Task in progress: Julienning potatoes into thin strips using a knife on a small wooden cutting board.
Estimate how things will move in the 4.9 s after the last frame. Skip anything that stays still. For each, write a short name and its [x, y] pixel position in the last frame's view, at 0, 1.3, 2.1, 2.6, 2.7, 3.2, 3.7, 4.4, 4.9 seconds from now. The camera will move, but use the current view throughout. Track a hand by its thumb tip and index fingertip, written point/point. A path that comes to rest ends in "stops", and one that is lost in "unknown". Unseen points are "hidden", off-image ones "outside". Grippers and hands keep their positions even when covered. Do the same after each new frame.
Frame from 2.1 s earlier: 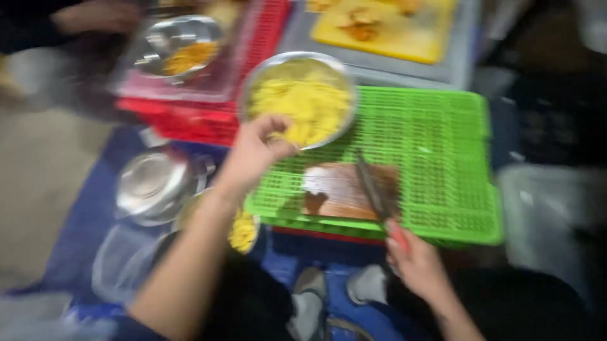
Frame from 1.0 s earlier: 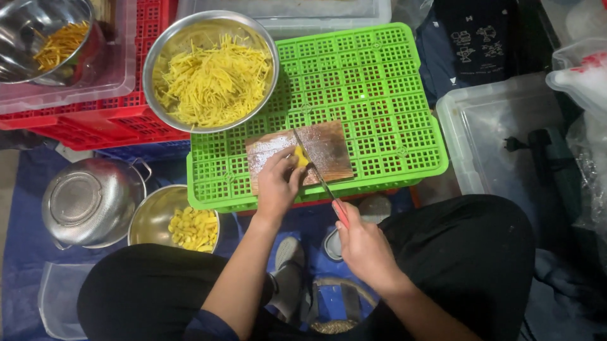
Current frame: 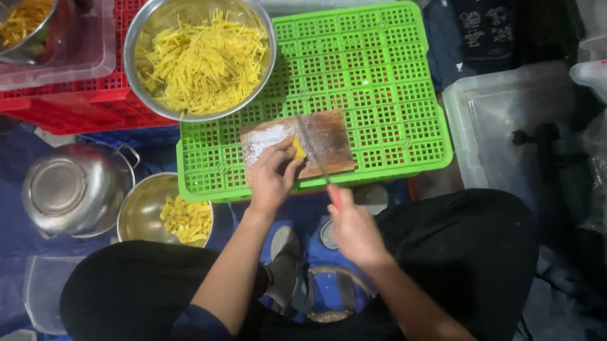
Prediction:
red-handled knife: [322, 166] [314, 171] [312, 164] [312, 169] [311, 167] [311, 165] [311, 163] [312, 174] [307, 166]
right hand: [332, 208]/[333, 192] [326, 211]/[330, 199] [325, 209]/[329, 199] [327, 211]/[330, 201] [322, 205]/[326, 195] [318, 201]/[324, 195] [324, 210]/[329, 199] [326, 221]/[330, 211] [321, 220]/[323, 212]

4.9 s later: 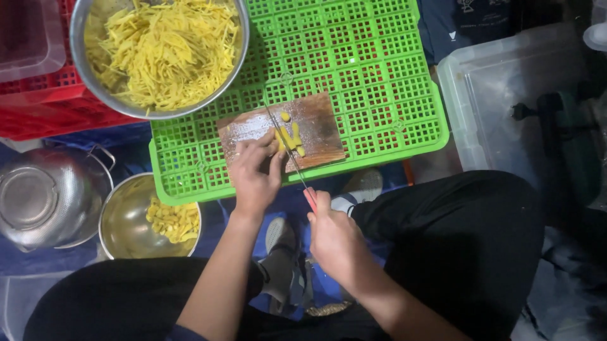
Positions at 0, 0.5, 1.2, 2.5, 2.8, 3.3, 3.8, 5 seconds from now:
red-handled knife: [293, 159] [285, 146] [292, 158] [293, 159] [291, 156] [287, 151] [292, 159] [287, 151]
right hand: [311, 217]/[314, 208] [299, 191]/[305, 181] [309, 209]/[314, 194] [307, 206]/[314, 193] [304, 199]/[311, 186] [303, 203]/[308, 190] [310, 212]/[314, 198] [299, 193]/[305, 181]

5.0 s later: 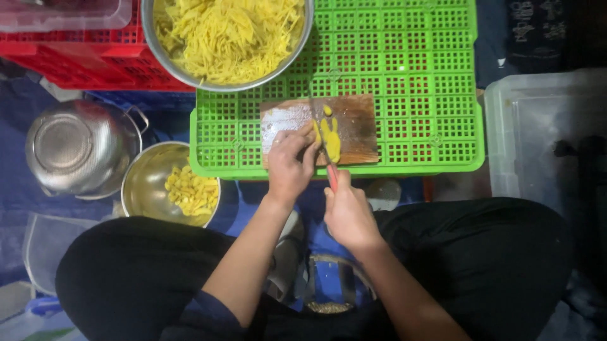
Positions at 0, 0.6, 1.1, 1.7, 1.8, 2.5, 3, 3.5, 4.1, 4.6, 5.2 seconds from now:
right hand: [329, 188]/[335, 177] [334, 199]/[339, 187] [337, 205]/[340, 192] [335, 209]/[341, 197] [336, 208]/[342, 196] [329, 194]/[335, 182] [333, 203]/[338, 189] [333, 209]/[338, 194] [332, 206]/[338, 192] [327, 197]/[336, 187] [328, 183]/[335, 176]

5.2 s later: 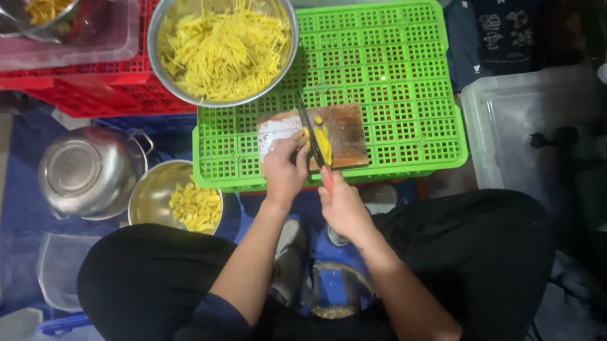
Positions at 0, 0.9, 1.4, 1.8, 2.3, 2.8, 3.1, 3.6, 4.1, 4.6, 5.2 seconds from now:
red-handled knife: [314, 144] [336, 137] [317, 151] [311, 165] [321, 169] [325, 176] [325, 172] [331, 195] [330, 179] stops
peeled yellow potato chunk: [305, 135] [289, 125] hidden hidden hidden hidden hidden hidden hidden hidden hidden
pile of yellow potato slices: [324, 145] [324, 145] [324, 145] [324, 145] [321, 146] [329, 145] [328, 147] [324, 157] [327, 144] stops
left hand: [308, 146]/[306, 141] [293, 124]/[286, 122] [184, 181]/[181, 178] [195, 165]/[193, 164] [314, 170]/[308, 158] [332, 157]/[319, 150] [318, 137]/[319, 142] [351, 145]/[341, 148] [299, 156]/[294, 139] [299, 143]/[300, 139] [302, 141]/[299, 135]
right hand: [322, 186]/[328, 180] [338, 187]/[333, 181] [327, 197]/[330, 183] [329, 203]/[329, 178] [338, 207]/[340, 177] [339, 208]/[338, 178] [346, 210]/[341, 177] [353, 239]/[350, 209] [342, 231]/[343, 201] [329, 216]/[334, 184] [342, 225]/[346, 187]

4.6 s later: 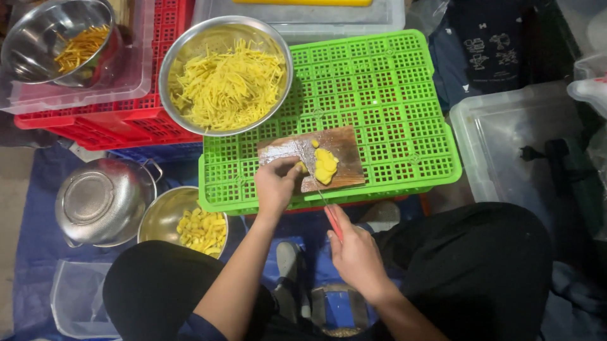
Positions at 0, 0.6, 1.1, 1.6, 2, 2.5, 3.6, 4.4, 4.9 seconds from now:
red-handled knife: [322, 195] [326, 197] [327, 196] [325, 196] [324, 195] [321, 189] [314, 174] [320, 185] [319, 186]
right hand: [330, 234]/[333, 203] [343, 244]/[345, 205] [342, 242]/[344, 203] [339, 244]/[343, 205] [337, 246]/[341, 208] [335, 237]/[337, 198] [329, 221]/[329, 185] [333, 232]/[339, 193] [333, 234]/[338, 194]

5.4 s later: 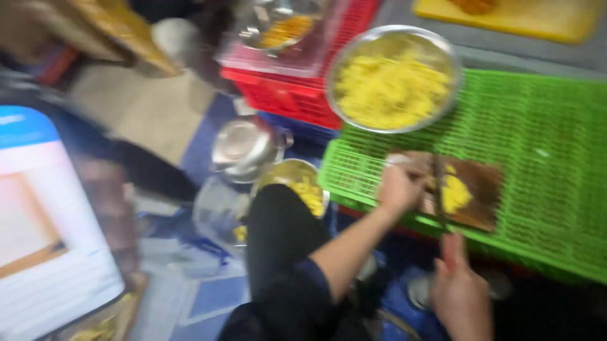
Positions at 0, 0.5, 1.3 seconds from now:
right hand: [439, 266]/[457, 232] [440, 263]/[463, 228] [426, 261]/[443, 226]

